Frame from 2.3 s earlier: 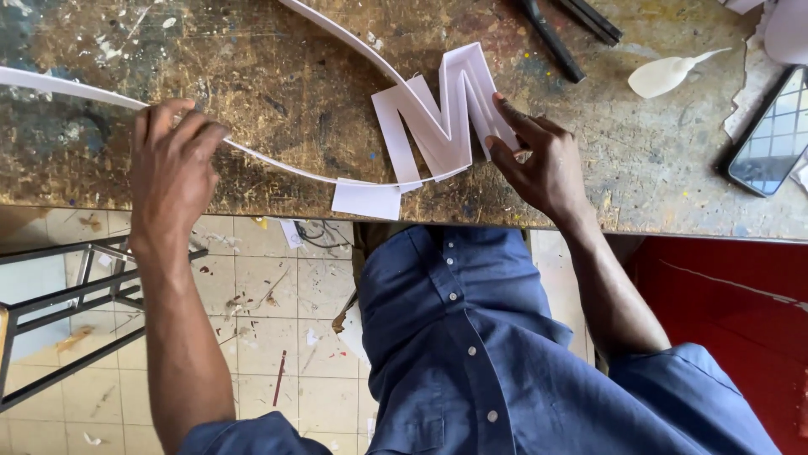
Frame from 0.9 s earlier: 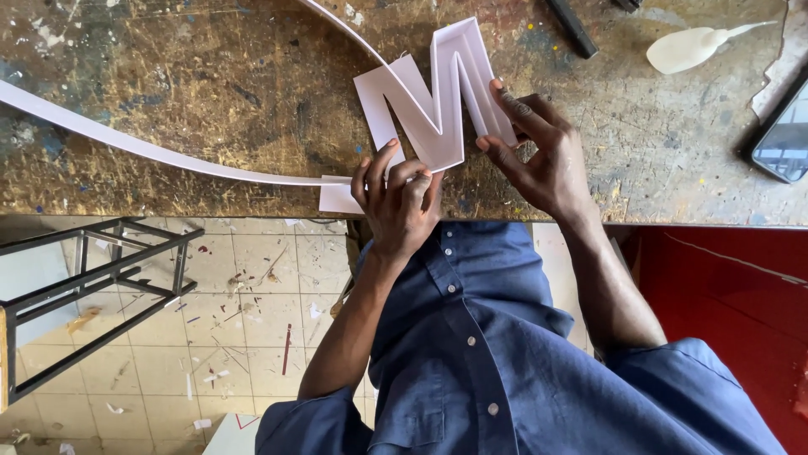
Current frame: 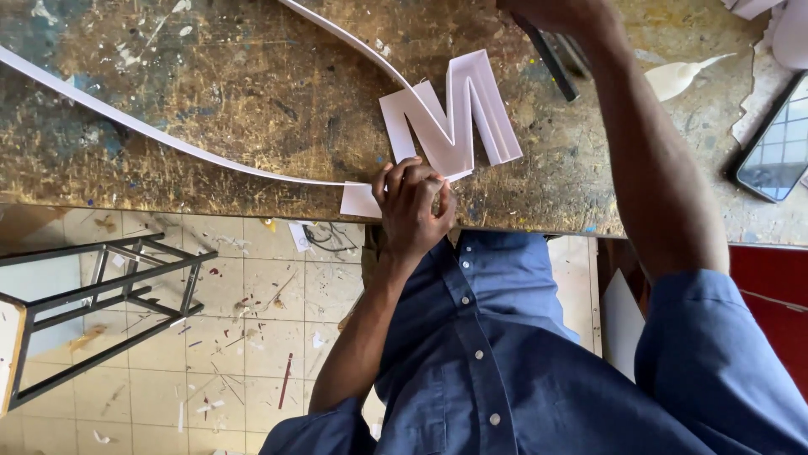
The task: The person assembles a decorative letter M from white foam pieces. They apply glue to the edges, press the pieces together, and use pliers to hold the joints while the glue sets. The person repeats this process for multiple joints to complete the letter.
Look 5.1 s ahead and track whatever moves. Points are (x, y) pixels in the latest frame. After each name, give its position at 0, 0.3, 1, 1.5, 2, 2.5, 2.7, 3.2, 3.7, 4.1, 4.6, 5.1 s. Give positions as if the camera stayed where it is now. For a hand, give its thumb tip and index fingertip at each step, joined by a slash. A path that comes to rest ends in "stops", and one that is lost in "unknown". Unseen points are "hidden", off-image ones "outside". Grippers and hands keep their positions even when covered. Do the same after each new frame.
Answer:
white foam letter M with long edging strips: (449, 124) (448, 121) (441, 117) (448, 121) (448, 121) (451, 122) (449, 118) stops
black corded flat iron (heating tongs): (548, 41) (544, 44) (506, 92) (493, 103) (485, 121) (479, 132) (480, 139) (480, 151) (496, 156) (484, 152) (479, 160) (485, 162)
left hand: (442, 184)/(438, 186) (437, 188)/(438, 187) (442, 175)/(433, 183) (435, 179)/(442, 184) (432, 183)/(436, 186) (438, 180)/(441, 183) (434, 183)/(441, 174) (435, 182)/(429, 153) (440, 181)/(434, 154) (439, 180)/(429, 151) (436, 179)/(432, 153) (448, 170)/(442, 152)

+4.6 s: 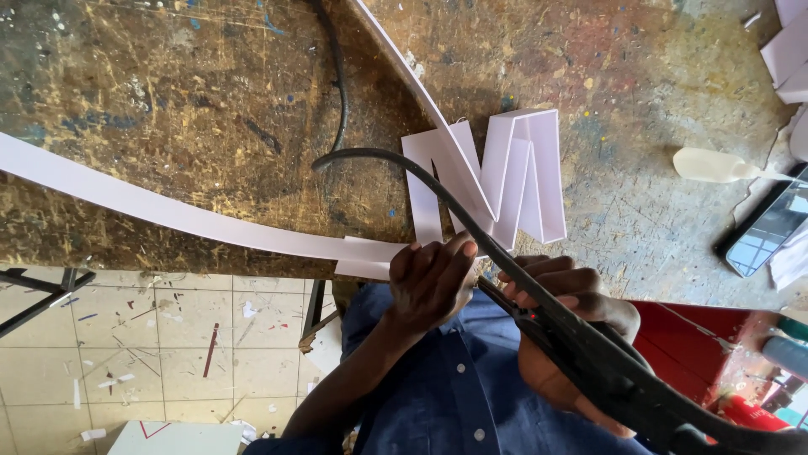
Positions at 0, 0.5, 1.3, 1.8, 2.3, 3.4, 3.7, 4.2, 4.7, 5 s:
white foam letter M with long edging strips: (485, 185) (485, 184) (479, 188) (476, 196) (467, 184) (476, 188) (477, 178) (482, 180) (482, 198) (481, 193)
black corded flat iron (heating tongs): (587, 354) (592, 358) outside outside outside (745, 338) (692, 150) (737, 249) stops
left hand: (459, 258)/(471, 246) (473, 247)/(475, 235) (475, 246)/(476, 236) (469, 246)/(470, 243) (439, 233)/(472, 227) (421, 197)/(444, 194) (394, 190)/(440, 192) (417, 203)/(454, 204) (413, 210)/(453, 218) (429, 220)/(454, 224)
right hand: (629, 430)/(554, 305) (620, 417)/(547, 299) (612, 453)/(530, 286) outside/(533, 333) (598, 451)/(526, 329) (686, 115)/(661, 116) (581, 61)/(639, 16) (509, 166)/(527, 111) (520, 210)/(516, 171) (510, 244)/(501, 241)

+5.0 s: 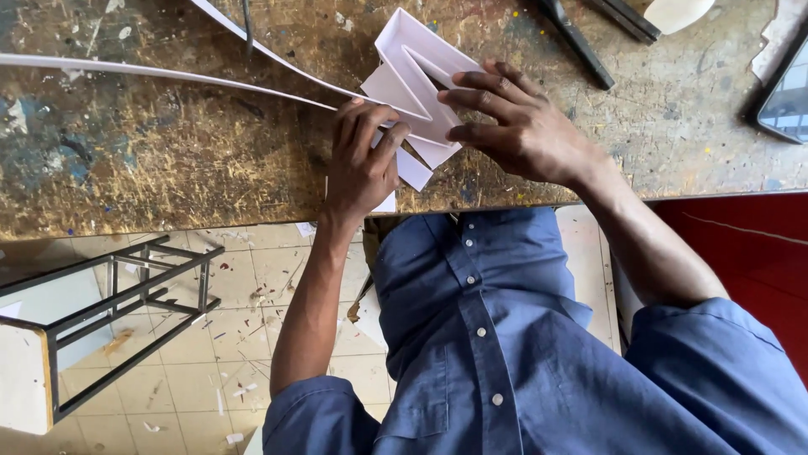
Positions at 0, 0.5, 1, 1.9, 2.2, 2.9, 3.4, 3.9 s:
translucent white glue bottle: (678, 11) (678, 11) (678, 11) (678, 11) (681, 2) (506, 44) (466, 87) (459, 91)
left hand: (381, 129)/(403, 127) (382, 134)/(412, 134) (423, 130)/(419, 136) (415, 128)/(423, 124) (414, 126)/(417, 136) (414, 134)/(418, 136) (418, 141)/(420, 133) (417, 140)/(416, 137)
right hand: (464, 137)/(449, 132) (454, 132)/(456, 132) (449, 134)/(449, 130) (689, 21)/outside (663, 11)/outside (494, 84)/(489, 50) (468, 98)/(449, 88) (464, 94)/(441, 87)

